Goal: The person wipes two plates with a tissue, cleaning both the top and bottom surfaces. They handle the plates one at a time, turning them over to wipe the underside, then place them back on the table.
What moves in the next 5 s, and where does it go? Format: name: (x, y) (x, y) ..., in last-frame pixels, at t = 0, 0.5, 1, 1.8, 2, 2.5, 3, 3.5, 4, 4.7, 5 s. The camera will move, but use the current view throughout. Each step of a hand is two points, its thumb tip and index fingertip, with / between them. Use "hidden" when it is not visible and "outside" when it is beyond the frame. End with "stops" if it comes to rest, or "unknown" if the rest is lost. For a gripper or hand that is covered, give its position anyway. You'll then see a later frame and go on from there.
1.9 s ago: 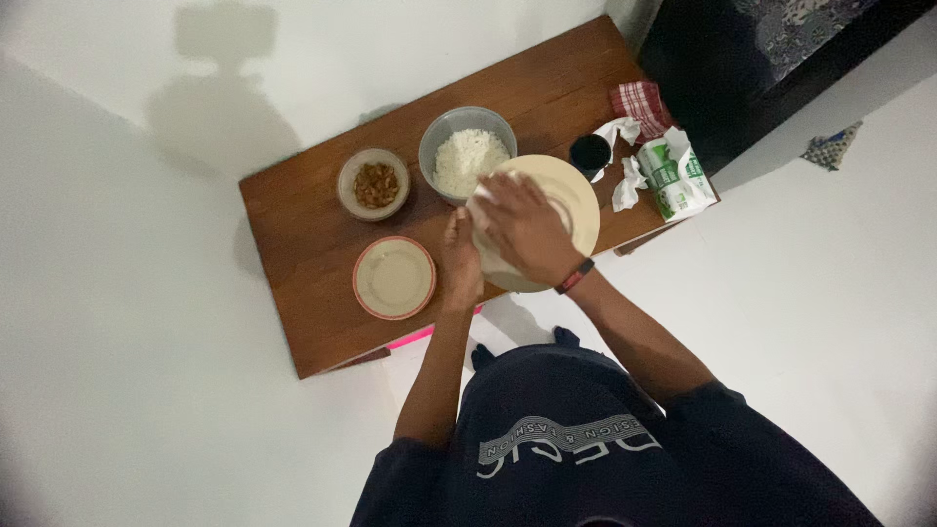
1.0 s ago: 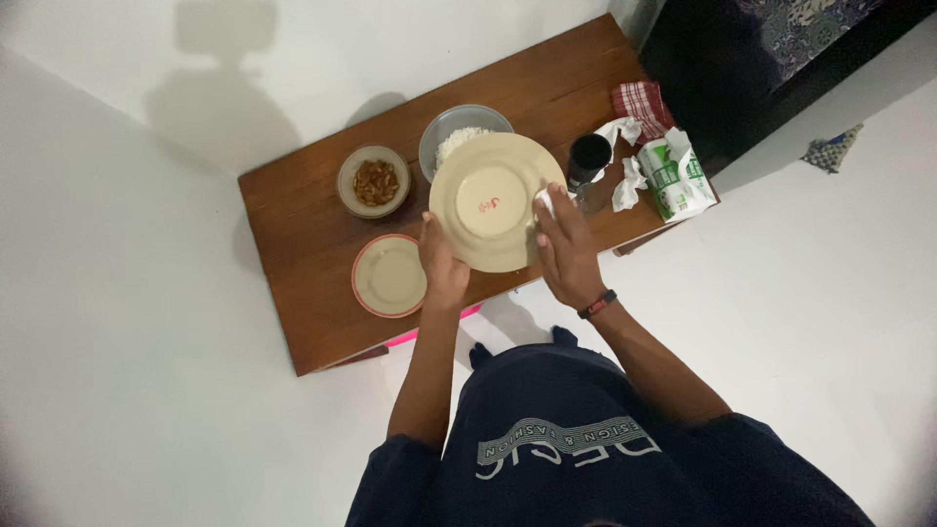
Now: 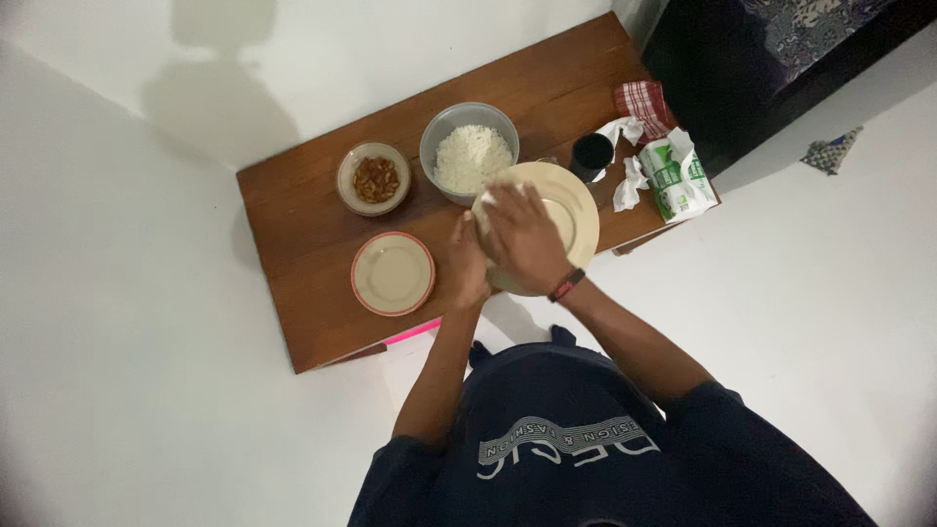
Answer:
beige plate with red rim: (534, 228) (500, 207) (502, 201) (515, 209) (518, 209) (500, 201) (518, 211) (505, 202) (512, 208) (539, 223) (549, 232)
white tissue: (490, 201) (554, 177) (498, 235) (520, 197) (499, 219) (525, 206) (503, 191) (495, 226) (528, 192) (496, 168) (508, 173)
left hand: (469, 216)/(488, 208) (431, 215)/(449, 201) (431, 217)/(450, 202) (444, 208)/(461, 197) (447, 209)/(465, 199) (427, 206)/(446, 194) (445, 209)/(463, 200) (432, 207)/(452, 197) (438, 209)/(458, 199) (468, 210)/(481, 194) (479, 212)/(499, 202)
right hand: (488, 230)/(486, 205) (554, 202)/(547, 172) (510, 272)/(484, 249) (519, 234)/(512, 201) (501, 263)/(491, 230) (514, 245)/(517, 204) (496, 243)/(494, 199) (492, 281)/(487, 237) (511, 239)/(520, 196) (494, 206)/(489, 175) (499, 180)/(508, 168)

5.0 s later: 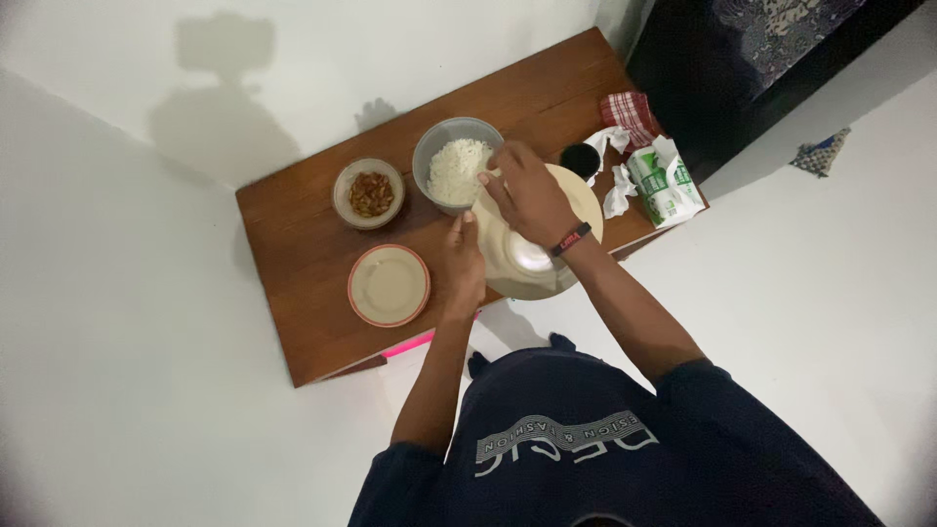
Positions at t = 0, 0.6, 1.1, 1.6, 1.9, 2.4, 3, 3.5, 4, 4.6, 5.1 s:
beige plate with red rim: (537, 231) (518, 220) (530, 223) (521, 225) (506, 222) (487, 199) (494, 204) (503, 218) (497, 209) (503, 219) (512, 230)
white tissue: (493, 174) (513, 194) (500, 178) (478, 179) (518, 166) (534, 193) (452, 231) (474, 169) (469, 197) (514, 159) (499, 167)
left hand: (469, 214)/(488, 205) (452, 209)/(469, 200) (461, 209)/(473, 200) (449, 211)/(460, 199) (439, 214)/(459, 206) (424, 223)/(447, 201) (428, 218)/(444, 207) (433, 222)/(451, 212) (425, 217)/(440, 205) (434, 216)/(454, 204) (442, 220)/(463, 214)
right hand: (485, 181)/(494, 170) (523, 203)/(518, 180) (508, 204)/(497, 165) (477, 226)/(470, 189) (510, 188)/(509, 155) (529, 224)/(528, 183) (479, 273)/(449, 240) (475, 208)/(469, 171) (469, 232)/(461, 191) (511, 177)/(513, 147) (494, 195)/(487, 165)

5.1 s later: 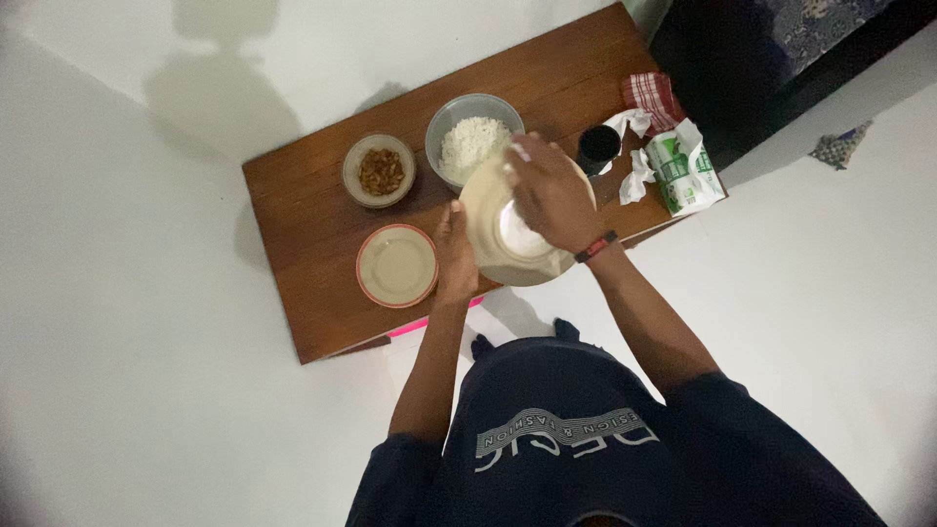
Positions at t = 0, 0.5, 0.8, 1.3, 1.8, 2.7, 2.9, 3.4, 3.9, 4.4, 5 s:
beige plate with red rim: (527, 217) (500, 202) (528, 221) (519, 225) (521, 215) (509, 231) (503, 229) (509, 223) (529, 231) (511, 221) (539, 233)
white tissue: (520, 152) (540, 203) (505, 222) (539, 205) (596, 194) (566, 251) (556, 252) (516, 262) (491, 229) (508, 252) (495, 181)
left hand: (456, 204)/(477, 198) (431, 210)/(447, 195) (458, 224)/(477, 216) (450, 225)/(468, 216) (447, 221)/(465, 209) (448, 215)/(468, 196) (444, 220)/(461, 205) (453, 221)/(462, 205) (467, 228)/(476, 210) (449, 216)/(463, 204) (468, 215)/(485, 197)
right hand: (513, 181)/(507, 149) (534, 228)/(542, 187) (499, 267)/(498, 227) (541, 225)/(542, 185) (589, 194)/(576, 185) (574, 253)/(549, 253) (556, 268)/(536, 248) (535, 278)/(514, 270) (497, 238)/(487, 226) (509, 264)/(501, 250) (499, 207)/(493, 180)

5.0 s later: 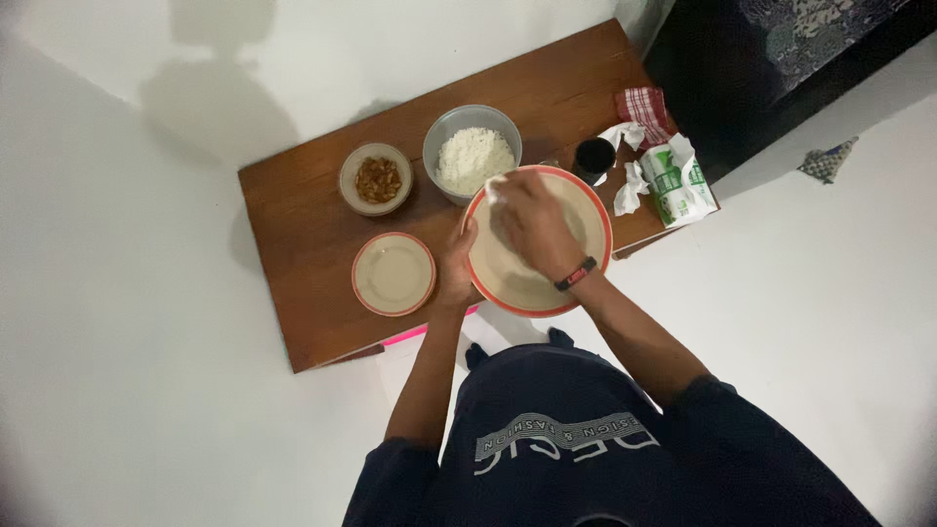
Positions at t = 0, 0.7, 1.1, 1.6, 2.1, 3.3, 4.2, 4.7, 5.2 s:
beige plate with red rim: (537, 240) (535, 239) (499, 226) (476, 230) (473, 238) (486, 270) (491, 264) stops
white tissue: (495, 189) (520, 193) (518, 260) (570, 203) hidden (531, 299) (524, 293) (522, 292) hidden
left hand: (467, 221)/(484, 204) (462, 226)/(479, 208) (427, 224)/(452, 206) (404, 238)/(425, 218) (408, 240)/(429, 224) (457, 282)/(451, 268) (479, 287)/(462, 274) (470, 279)/(461, 270) (472, 278)/(460, 269)
right hand: (499, 214)/(494, 187) (530, 213)/(518, 192) (524, 264)/(515, 259) (583, 188)/(575, 191) (520, 228)/(510, 227) (515, 273)/(514, 273) (516, 268)/(517, 268) (512, 270)/(514, 274) (531, 273)/(529, 257)

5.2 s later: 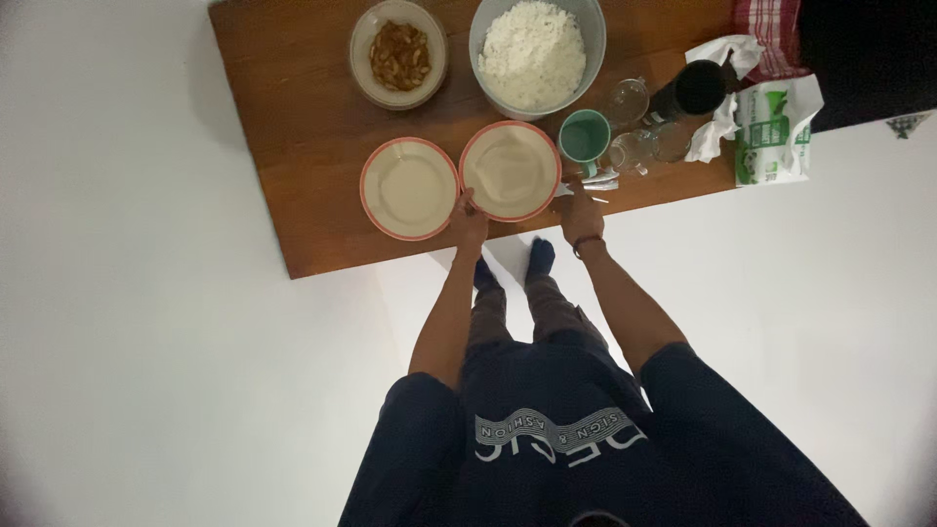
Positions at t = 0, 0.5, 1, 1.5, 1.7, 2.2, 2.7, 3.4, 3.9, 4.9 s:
beige plate with red rim: (509, 171) (509, 168) (510, 166) (505, 166) (489, 166) stops
beige plate with red rim: (410, 189) (410, 189) (410, 189) (410, 189) (410, 189) (410, 189) (391, 177) (397, 186) (438, 225) (491, 237)
white tissue: hidden hidden hidden (561, 211) (537, 197) (469, 181) (457, 161) (469, 162) (510, 209) (498, 216)
left hand: (487, 191)/(473, 175) (483, 193)/(475, 177) (486, 200)/(473, 180) (483, 197)/(468, 179) (481, 198)/(476, 183) (390, 218)/(380, 213) (391, 213)/(372, 200) (393, 217)/(373, 209) (427, 243)/(412, 222) (450, 228)/(448, 211)
right hand: (559, 199)/(562, 176) (554, 198)/(563, 183) (585, 195)/(590, 182) (567, 187)/(570, 178) (540, 194)/(541, 168) (456, 179)/(456, 167) (447, 160)/(453, 153) (456, 167)/(460, 158) (505, 193)/(507, 190) (508, 234)/(499, 204)

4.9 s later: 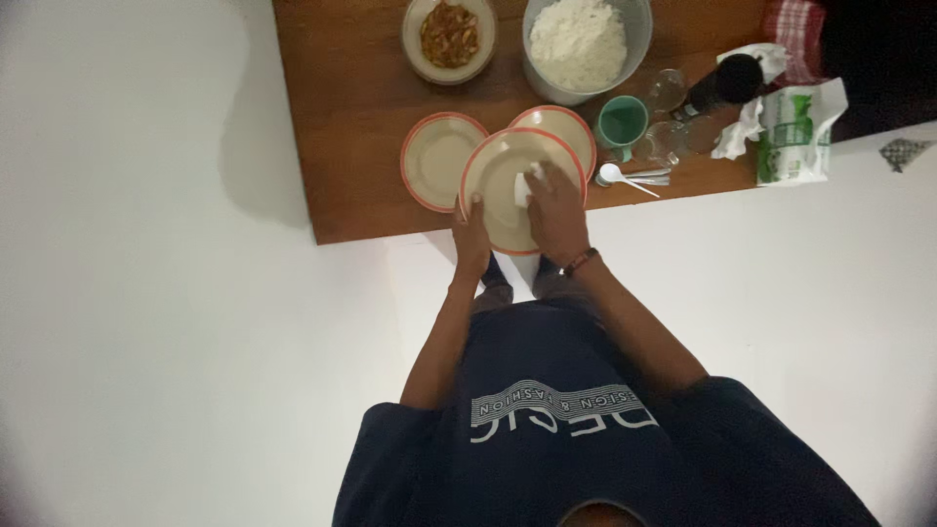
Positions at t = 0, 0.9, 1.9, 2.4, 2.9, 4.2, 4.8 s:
beige plate with red rim: (523, 190) (545, 181) (537, 171) (550, 176) (531, 166) (545, 165) (537, 165)
white tissue: (526, 186) (546, 178) (517, 179) (523, 143) (552, 174) (526, 146) (544, 143)
left hand: (477, 197)/(475, 186) (484, 172)/(494, 160) (467, 170)/(481, 148) (483, 165)/(486, 151) (457, 165)/(474, 156) (473, 159)/(479, 145) (462, 161)/(476, 146)
right hand: (533, 205)/(527, 174) (555, 171)/(554, 172) (513, 216)/(501, 185) (508, 185)/(509, 138) (551, 208)/(543, 178) (512, 189)/(512, 144) (534, 183)/(538, 138)

